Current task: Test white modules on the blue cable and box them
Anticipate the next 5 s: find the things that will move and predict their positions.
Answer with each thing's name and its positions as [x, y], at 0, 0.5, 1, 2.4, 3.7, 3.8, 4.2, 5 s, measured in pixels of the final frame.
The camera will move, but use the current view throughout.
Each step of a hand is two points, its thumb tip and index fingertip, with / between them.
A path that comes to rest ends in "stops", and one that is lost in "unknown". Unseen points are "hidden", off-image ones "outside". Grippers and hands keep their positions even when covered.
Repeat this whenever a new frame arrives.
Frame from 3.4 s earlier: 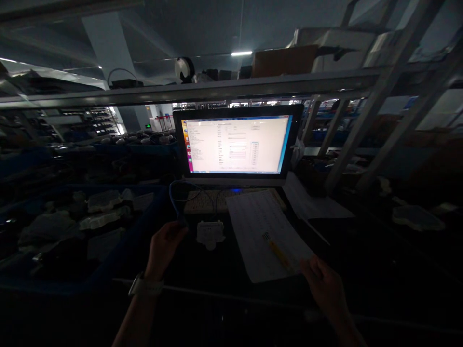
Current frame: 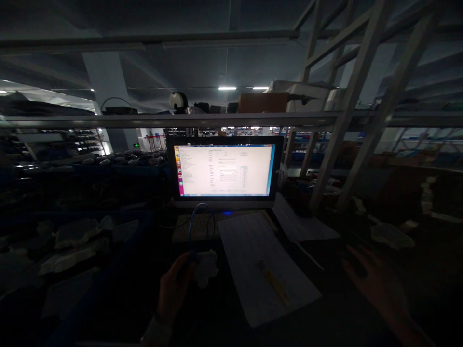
yellow marker pen: [273, 281] [272, 280] [293, 251] [290, 253] [284, 253] stops
blue cable: [191, 221] [177, 221] [156, 224] stops
left hand: [193, 264]/[191, 255] [184, 261]/[181, 254] [177, 256]/[170, 251] stops
right hand: [346, 260]/[345, 250] [273, 280]/[282, 286] [282, 244]/[282, 254] [278, 251]/[283, 256] [280, 248]/[274, 248] [283, 246]/[273, 248] [280, 248]/[280, 251] [280, 250]/[274, 248]

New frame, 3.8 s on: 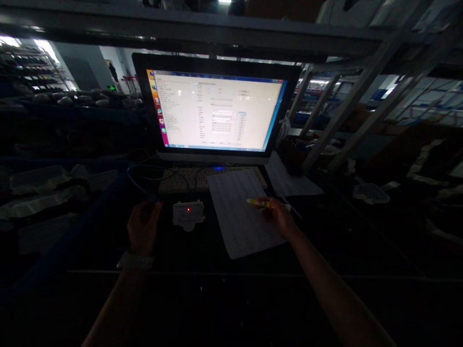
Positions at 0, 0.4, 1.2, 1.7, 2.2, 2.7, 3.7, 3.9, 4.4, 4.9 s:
right hand: [270, 198]/[259, 200] [267, 201]/[266, 203] [266, 202]/[260, 201] [268, 200]/[259, 199] [265, 202]/[260, 200] [268, 199]/[267, 196] [258, 206]/[260, 199] stops

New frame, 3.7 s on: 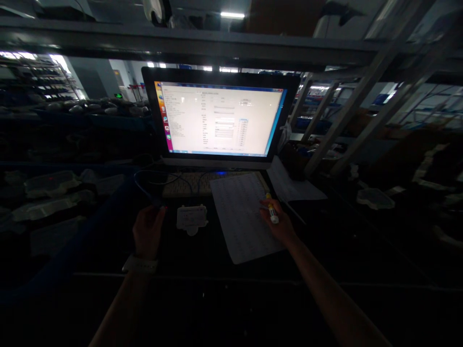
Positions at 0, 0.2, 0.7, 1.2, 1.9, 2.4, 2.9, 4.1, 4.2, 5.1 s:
yellow marker pen: [271, 208] [272, 209] [271, 208] [272, 209] [264, 215] [260, 221] [263, 223] [275, 217] [276, 218] [267, 200]
right hand: [261, 210]/[262, 204] [261, 211]/[262, 204] [262, 210]/[263, 204] [262, 210]/[263, 204] [256, 220]/[256, 209] [250, 229]/[252, 213] [252, 229]/[257, 215] [254, 228]/[269, 212] [254, 229]/[269, 213] [268, 193]/[258, 196]

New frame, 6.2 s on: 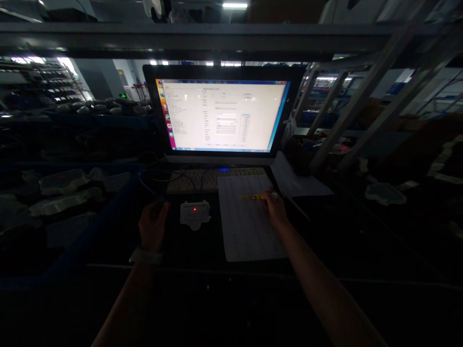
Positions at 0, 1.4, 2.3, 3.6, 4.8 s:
yellow marker pen: [260, 197] [254, 209] [253, 199] [250, 214] [255, 212]
right hand: [262, 191]/[265, 196] [253, 200]/[258, 208] [260, 193]/[258, 199] [236, 216]/[242, 221] [242, 209]/[247, 217]

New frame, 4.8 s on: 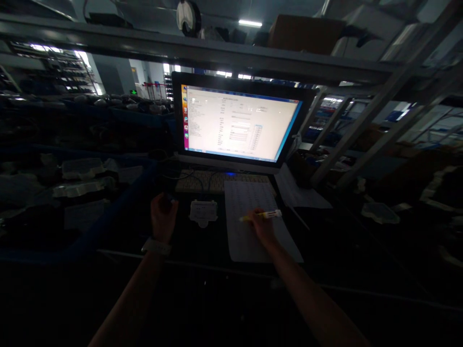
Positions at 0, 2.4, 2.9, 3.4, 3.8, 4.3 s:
white plastic module with red LED: [203, 212] outside outside [340, 219] [247, 241] [208, 215]
yellow marker pen: [260, 216] outside outside [383, 212] [268, 213] [276, 201]
right hand: [248, 212]/[252, 220] [459, 244]/[447, 232] outside/[461, 240] [359, 208]/[356, 205] [257, 216]/[257, 212] [266, 195]/[266, 198]

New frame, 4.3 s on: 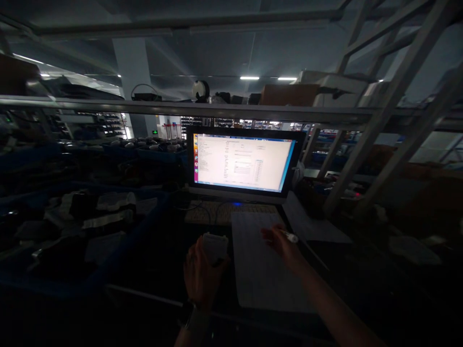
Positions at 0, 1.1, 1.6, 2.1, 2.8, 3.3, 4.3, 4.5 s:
yellow marker pen: [284, 234] [294, 235] stops
right hand: [272, 227]/[274, 230] [293, 224]/[288, 233] [292, 224]/[287, 233] [293, 226]/[287, 235] [290, 228]/[284, 236] stops

